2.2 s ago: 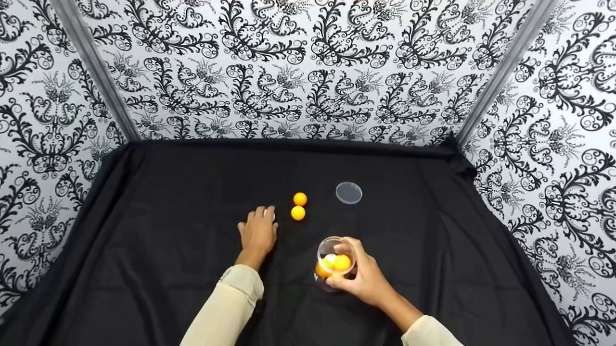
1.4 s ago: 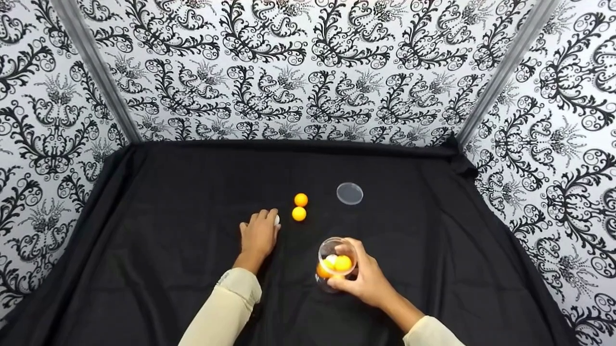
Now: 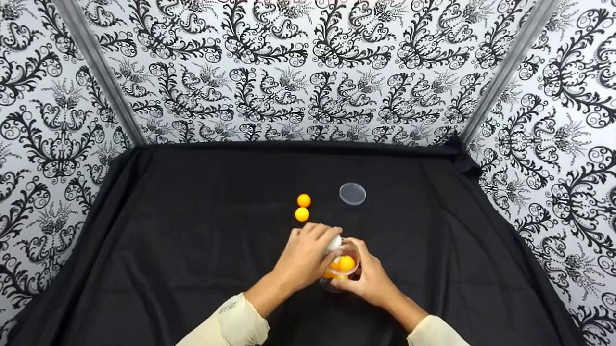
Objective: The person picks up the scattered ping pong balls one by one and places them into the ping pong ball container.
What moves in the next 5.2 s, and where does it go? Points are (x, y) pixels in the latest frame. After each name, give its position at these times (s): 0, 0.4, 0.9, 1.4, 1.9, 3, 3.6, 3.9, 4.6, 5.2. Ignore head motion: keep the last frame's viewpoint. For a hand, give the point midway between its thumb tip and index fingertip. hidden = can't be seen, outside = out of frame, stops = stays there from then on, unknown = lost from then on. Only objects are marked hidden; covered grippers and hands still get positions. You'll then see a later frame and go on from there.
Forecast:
left hand: (342, 243) (346, 254) (347, 254) (347, 254) (347, 254) (346, 254) (342, 240) (326, 211) (312, 202) (310, 207)

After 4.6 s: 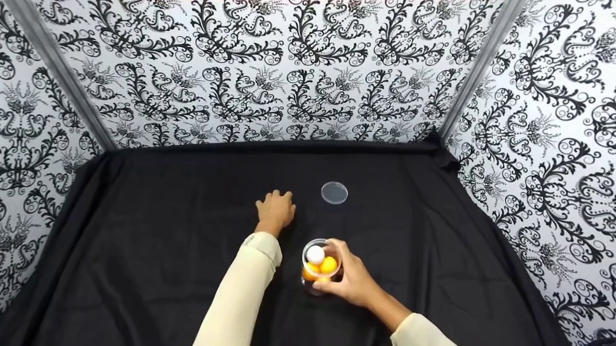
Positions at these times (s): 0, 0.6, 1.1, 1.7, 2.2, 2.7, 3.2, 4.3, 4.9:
orange ping pong ball: hidden hidden hidden (298, 205) (312, 235) (319, 255) (319, 255) (320, 264) (320, 268)
left hand: (294, 203) (292, 208) (295, 206) (308, 209) (324, 241) (332, 264) (333, 263) (332, 261) (296, 213)

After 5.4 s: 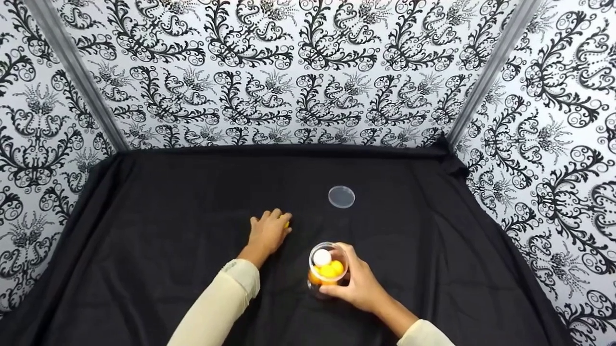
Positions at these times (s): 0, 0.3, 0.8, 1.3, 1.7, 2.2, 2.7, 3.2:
orange ping pong ball: (284, 223) (286, 223) (289, 224) (320, 232) (333, 256) stops
left hand: (293, 223) (293, 224) (299, 224) (331, 233) (346, 257) stops

